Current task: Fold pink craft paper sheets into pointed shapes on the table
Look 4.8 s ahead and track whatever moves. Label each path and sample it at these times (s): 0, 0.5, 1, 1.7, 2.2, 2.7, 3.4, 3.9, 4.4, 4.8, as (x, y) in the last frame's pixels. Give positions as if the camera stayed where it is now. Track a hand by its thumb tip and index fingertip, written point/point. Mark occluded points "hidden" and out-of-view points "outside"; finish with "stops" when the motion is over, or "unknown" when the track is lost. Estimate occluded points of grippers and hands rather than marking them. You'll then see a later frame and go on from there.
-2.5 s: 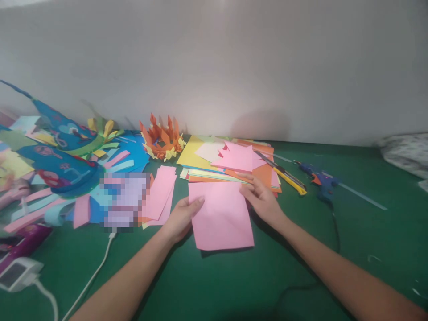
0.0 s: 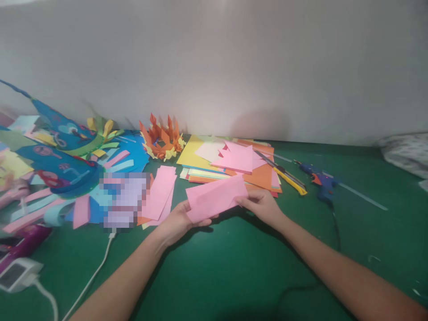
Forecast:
square pink paper sheet: (217, 198) (218, 220) (222, 211) (224, 208) (223, 210) (225, 218) (215, 221) (208, 220) (206, 222) (204, 222)
left hand: (212, 217)/(214, 202) (215, 215)/(212, 210) (219, 211)/(211, 208) (216, 209)/(206, 208) (215, 210)/(212, 208) (218, 217)/(218, 196) (206, 219)/(210, 194) (197, 217)/(205, 195) (195, 219)/(201, 196) (194, 220)/(202, 197)
right hand: (235, 200)/(235, 206) (233, 204)/(239, 206) (223, 213)/(217, 208) (222, 208)/(218, 206) (221, 210)/(219, 209) (226, 200)/(220, 203) (223, 208)/(224, 186) (218, 222)/(210, 219) (217, 224)/(208, 220) (217, 227)/(208, 221)

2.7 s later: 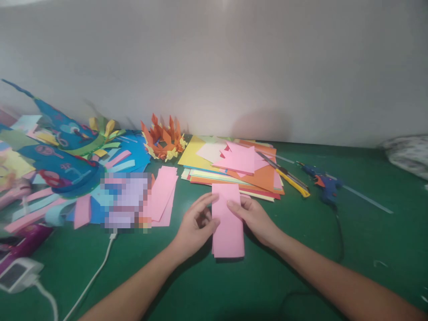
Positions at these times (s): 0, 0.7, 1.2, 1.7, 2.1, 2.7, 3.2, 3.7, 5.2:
square pink paper sheet: (227, 220) (216, 222) (209, 222) (208, 224) (206, 224) stops
left hand: (219, 219)/(219, 197) (207, 221)/(211, 195) (198, 218)/(206, 196) (196, 220)/(202, 197) (195, 221)/(204, 198) (194, 221)/(204, 198) (193, 220)/(203, 200) (190, 225)/(201, 208) (194, 230)/(206, 211)
right hand: (228, 202)/(222, 205) (225, 210)/(226, 187) (220, 224)/(212, 221) (219, 226)/(210, 222) (219, 229)/(209, 223) (217, 233)/(208, 225) (216, 235)/(207, 226) (216, 236)/(207, 226) (223, 248)/(215, 249)

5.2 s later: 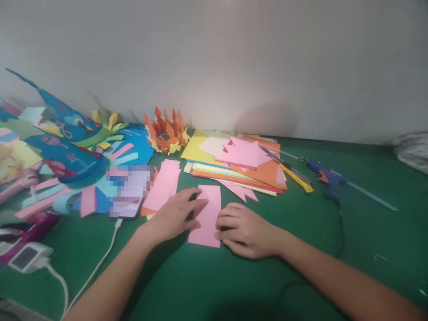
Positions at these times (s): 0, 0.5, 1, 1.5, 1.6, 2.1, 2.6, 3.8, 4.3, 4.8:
square pink paper sheet: (206, 216) (206, 216) (210, 221) (225, 224) (223, 223) (214, 223) (218, 219) (221, 216) (220, 211) (219, 208)
left hand: (197, 221)/(209, 203) (200, 221)/(208, 205) (213, 215)/(211, 189) (206, 196)/(205, 198) (205, 192)/(201, 194) (209, 198)/(209, 195) (217, 202)/(213, 196) (215, 198)/(207, 203) (211, 196)/(207, 202) (207, 194)/(203, 200)
right hand: (225, 238)/(217, 239) (226, 203)/(218, 195) (224, 208)/(218, 190) (232, 207)/(220, 194) (232, 204)/(223, 192) (227, 213)/(223, 217) (226, 207)/(236, 215) (229, 201)/(232, 206) (231, 195)/(236, 204) (225, 203)/(236, 210)

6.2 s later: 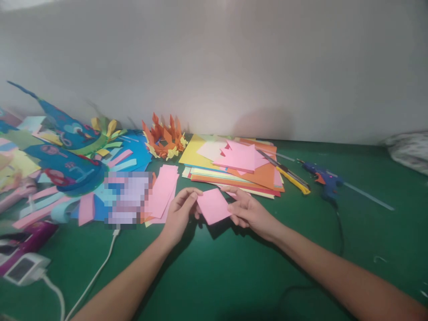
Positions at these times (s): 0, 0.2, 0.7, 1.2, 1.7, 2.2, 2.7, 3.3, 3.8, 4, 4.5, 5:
square pink paper sheet: (214, 206) (215, 203) (223, 197) (223, 198) (229, 202) (232, 224) (221, 217) (221, 226) (220, 228) (219, 231) (216, 235) (217, 235)
left hand: (198, 192)/(200, 195) (198, 192)/(201, 189) (205, 200)/(205, 199) (205, 203)/(208, 208) (204, 206)/(199, 209) (216, 227)/(226, 216) (195, 212)/(209, 221) (208, 217)/(215, 217) (221, 251)/(223, 220) (220, 256)/(225, 219) (218, 259)/(216, 216) (219, 259)/(219, 210)
right hand: (225, 206)/(221, 192) (229, 203)/(221, 191) (235, 194)/(222, 199) (235, 194)/(225, 205) (234, 198)/(230, 197) (227, 213)/(227, 193) (234, 206)/(232, 187) (235, 208)/(229, 185) (233, 204)/(233, 183) (232, 204)/(233, 185) (225, 221)/(219, 222) (225, 227)/(217, 226)

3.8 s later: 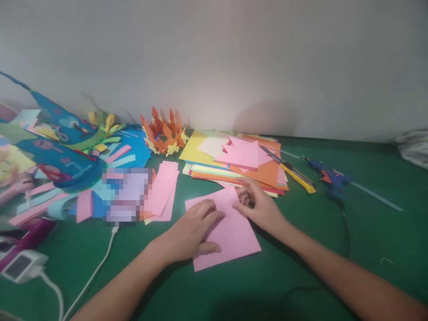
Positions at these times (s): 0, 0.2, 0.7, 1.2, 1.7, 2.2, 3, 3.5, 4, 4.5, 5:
square pink paper sheet: (222, 227) (221, 231) (218, 234) stops
left hand: (222, 251)/(225, 220) (221, 256)/(227, 219) (220, 260)/(217, 215) (220, 259)/(220, 208) (221, 258)/(220, 208) (221, 259)/(218, 208) (221, 260)/(215, 208) (215, 260)/(213, 211) (214, 260)/(213, 211) (215, 260)/(216, 208) (215, 258)/(218, 205)
right hand: (235, 203)/(236, 181) (235, 202)/(236, 183) (227, 221)/(220, 221) (227, 227)/(219, 225) stops

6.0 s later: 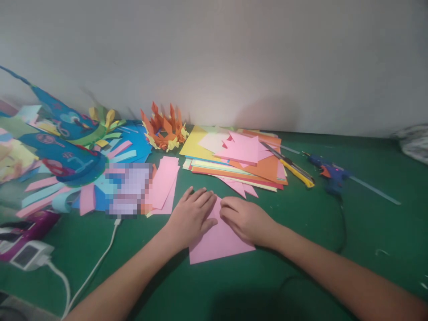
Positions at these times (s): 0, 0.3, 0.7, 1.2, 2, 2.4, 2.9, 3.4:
left hand: (219, 218)/(217, 199) (217, 218)/(218, 198) (217, 218)/(217, 199) (220, 223)/(210, 197) (207, 208)/(210, 212) (212, 215)/(214, 219) (213, 221)/(216, 222) (214, 221)/(216, 223)
right hand: (225, 216)/(222, 219) (227, 214)/(221, 213) (234, 217)/(245, 223) (228, 219)/(225, 215) (226, 226)/(219, 215) stops

